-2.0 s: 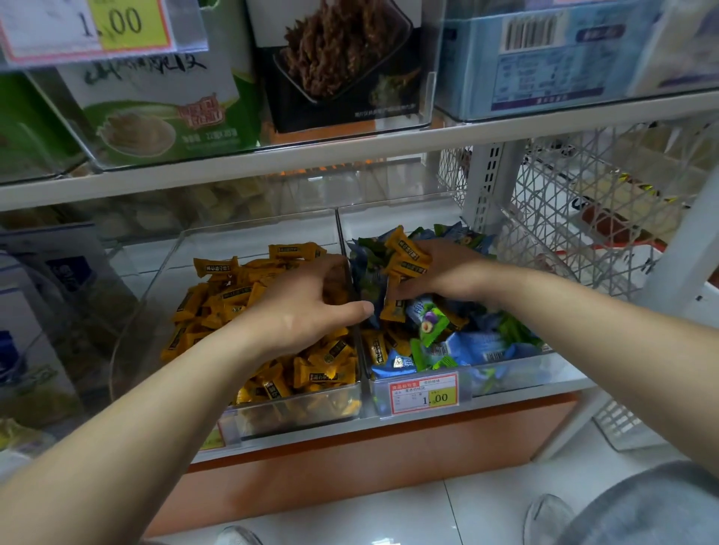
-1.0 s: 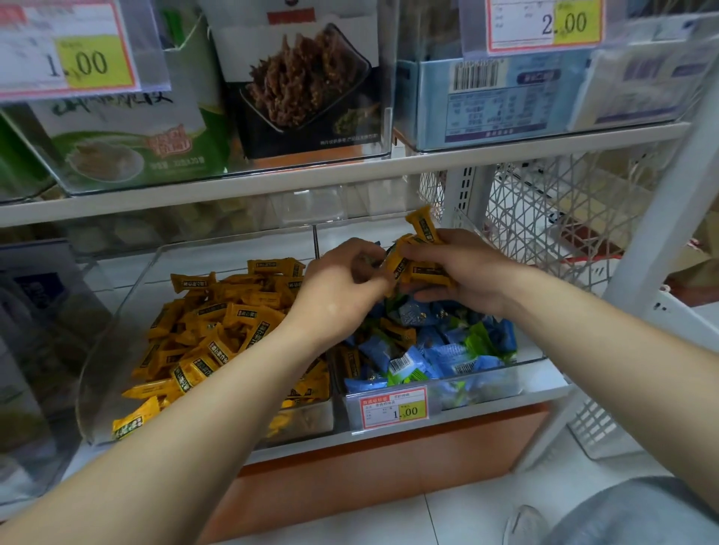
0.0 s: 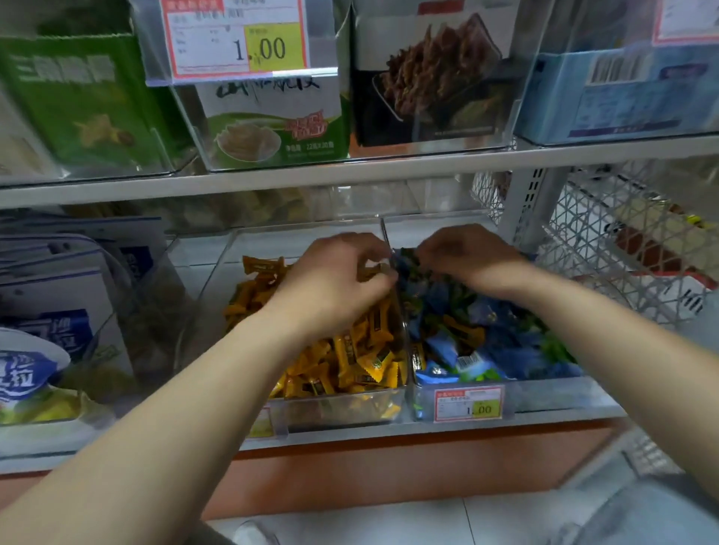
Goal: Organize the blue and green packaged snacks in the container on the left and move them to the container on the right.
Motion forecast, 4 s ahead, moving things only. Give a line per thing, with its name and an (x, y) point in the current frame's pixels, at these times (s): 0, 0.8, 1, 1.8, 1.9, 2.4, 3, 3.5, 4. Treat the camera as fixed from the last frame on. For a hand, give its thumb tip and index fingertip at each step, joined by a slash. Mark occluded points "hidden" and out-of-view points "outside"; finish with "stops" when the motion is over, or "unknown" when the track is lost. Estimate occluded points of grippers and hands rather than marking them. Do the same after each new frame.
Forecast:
yellow wrapped snack: (463, 330) (452, 283) (408, 272) (389, 290) (389, 290) (389, 293) (389, 293) (390, 291) (414, 274)
bunch of yellow wrapped snacks: hidden hidden hidden hidden hidden hidden hidden (449, 313) (469, 267)
left hand: (396, 269)/(393, 251) (472, 293)/(464, 263) (420, 270)/(412, 263) (398, 295)/(399, 271) (398, 295)/(399, 272) (399, 299)/(400, 274) (399, 299)/(400, 277) (400, 299)/(401, 275) (417, 259)/(420, 239)
right hand: (417, 258)/(413, 258) (460, 298)/(464, 278) (437, 307)/(432, 301) (432, 324)/(426, 317) (427, 350)/(436, 340) (410, 379)/(411, 332) (406, 370)/(418, 351) (423, 330)/(422, 323) (455, 240)/(445, 247)

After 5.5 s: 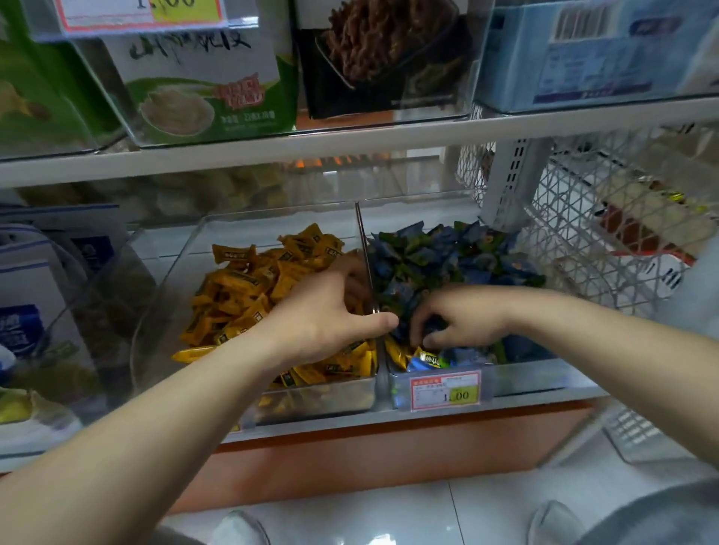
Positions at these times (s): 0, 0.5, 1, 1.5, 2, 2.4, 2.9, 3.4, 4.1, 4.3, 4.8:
yellow wrapped snack: hidden hidden (415, 303) (352, 253) (346, 263) (349, 265) (350, 263) (371, 256) (350, 257) (352, 257) hidden
bunch of yellow wrapped snacks: hidden hidden hidden hidden hidden hidden (417, 316) (406, 238) (382, 251) (368, 250) hidden
left hand: (400, 318)/(377, 270) (399, 315)/(375, 270) (393, 291)/(375, 249) (362, 253)/(364, 228) (353, 266)/(357, 241) (357, 270)/(359, 243) (359, 265)/(362, 237) (376, 221)/(380, 210) (351, 199)/(357, 207) (350, 198)/(359, 203) (334, 267)/(304, 206)
right hand: (419, 345)/(409, 346) (417, 331)/(411, 322) (426, 311)/(411, 292) (397, 328)/(397, 327) (413, 360)/(400, 326) (411, 372)/(417, 330) (407, 318)/(407, 310) (409, 220)/(418, 219) (371, 233)/(379, 229) (364, 234)/(368, 232) (389, 296)/(395, 299)

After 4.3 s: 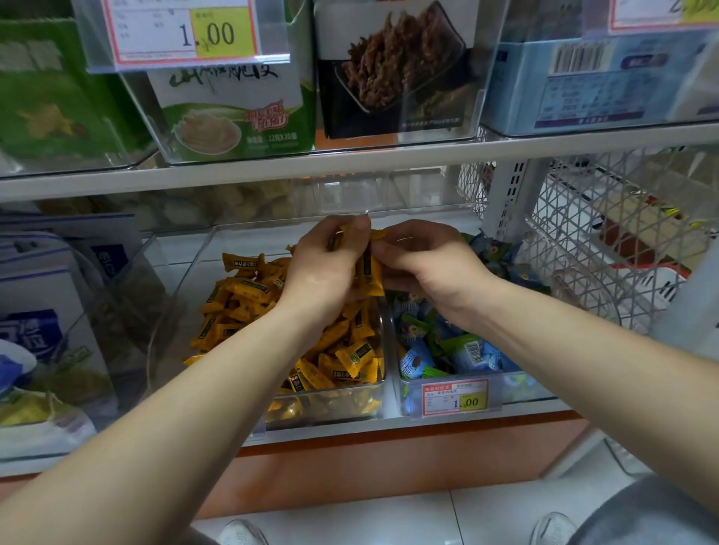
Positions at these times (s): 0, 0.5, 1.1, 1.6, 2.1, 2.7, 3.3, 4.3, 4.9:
yellow wrapped snack: hidden hidden (406, 359) (412, 325) (418, 285) (414, 296) (406, 276) hidden hidden
left hand: (360, 211)/(369, 216) (343, 276)/(314, 217) (401, 306)/(382, 264) (398, 307)/(386, 265) (429, 285)/(425, 262) (427, 297)/(425, 281) (415, 278)/(405, 265) (353, 248)/(335, 221) (567, 346)/(561, 315)
right hand: (374, 246)/(377, 243) (396, 305)/(401, 308) (464, 258)/(449, 242) (395, 359)/(401, 342) (429, 289)/(422, 277) (452, 379)/(423, 365) (443, 308)/(439, 303) (467, 260)/(465, 247) (557, 288)/(559, 269)

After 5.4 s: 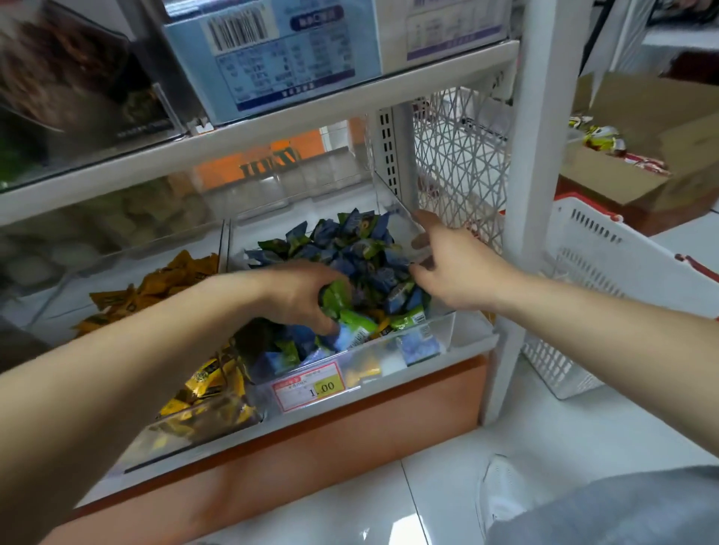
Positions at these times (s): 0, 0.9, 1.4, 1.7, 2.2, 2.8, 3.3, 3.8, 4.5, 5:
blue and green snack packet: (355, 328) (372, 329) (368, 330) (315, 243) hidden hidden hidden hidden hidden hidden
bunch of yellow wrapped snacks: hidden hidden hidden (365, 338) (365, 338) (362, 340) (360, 351) (342, 350) (302, 274) (264, 251)
left hand: (339, 332)/(347, 303) (373, 343)/(369, 323) (370, 347)/(373, 317) (318, 263)/(314, 235) (372, 339)/(378, 321) (356, 334)/(369, 317) (361, 346)/(365, 356) (372, 373)/(375, 356) (315, 226)/(319, 237) (279, 209)/(291, 227)
right hand: (409, 262)/(407, 209) (408, 263)/(404, 210) (407, 262)/(412, 233) (407, 262)/(413, 226) (405, 262)/(404, 209) (404, 262)/(407, 214) (399, 265)/(400, 206) (399, 265)/(398, 209) (340, 268)/(347, 226) (278, 295)/(291, 271)

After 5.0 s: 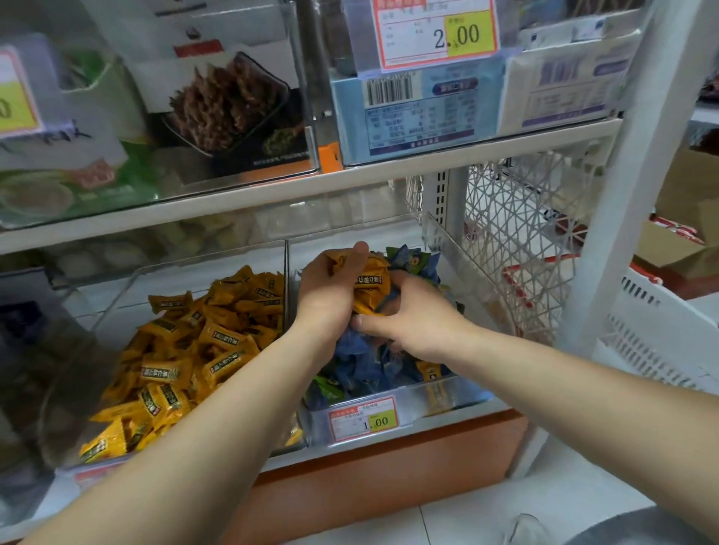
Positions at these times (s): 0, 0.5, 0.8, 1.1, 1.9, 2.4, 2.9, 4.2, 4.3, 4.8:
bunch of yellow wrapped snacks: (366, 281) (323, 253) (201, 260) hidden hidden hidden hidden hidden hidden hidden
yellow wrapped snack: (433, 382) (433, 382) (433, 382) (433, 382) (457, 298) (477, 301) (439, 291) hidden hidden hidden
yellow wrapped snack: hidden hidden hidden hidden hidden (430, 360) (391, 302) hidden hidden hidden
left hand: (357, 240)/(363, 257) (343, 220)/(333, 234) (252, 260)/(231, 251) (336, 328)/(333, 315) (414, 341)/(420, 331) (433, 369)/(423, 337) (399, 299)/(394, 295) (307, 328)/(293, 287) stops
right hand: (349, 322)/(362, 299) (317, 291)/(334, 263) (276, 320)/(272, 300) (385, 334)/(381, 332) (457, 289)/(451, 288) (472, 289)/(459, 281) (442, 266)/(436, 263) (347, 369)/(334, 328) (360, 364)/(353, 339) (369, 319)/(358, 308)

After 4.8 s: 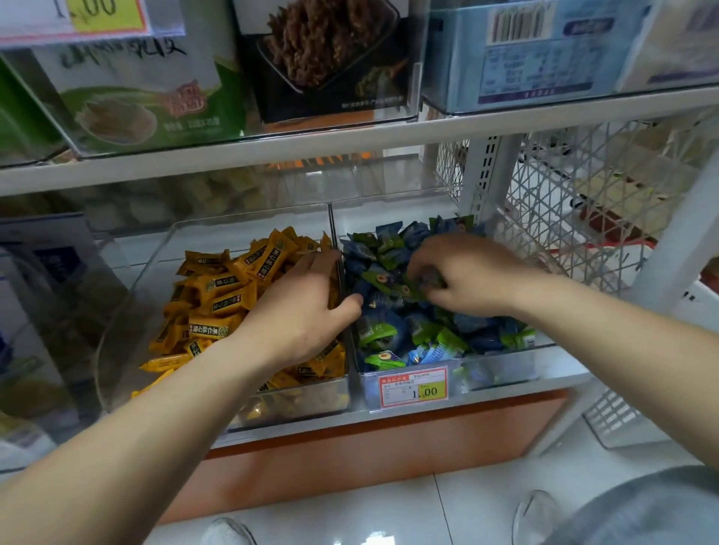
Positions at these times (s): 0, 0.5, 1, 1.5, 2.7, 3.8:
yellow wrapped snack: hidden hidden (418, 301) hidden (430, 291) hidden
left hand: (364, 291)/(343, 245) (367, 291)/(344, 246) (372, 292)/(355, 240) (393, 319)/(380, 311) (403, 301)/(398, 286) (358, 290)/(344, 256)
right hand: (422, 290)/(409, 278) (409, 363)/(405, 317) (409, 289)/(402, 275) (416, 286)/(402, 265) (434, 276)/(426, 276) (355, 287)/(349, 253)

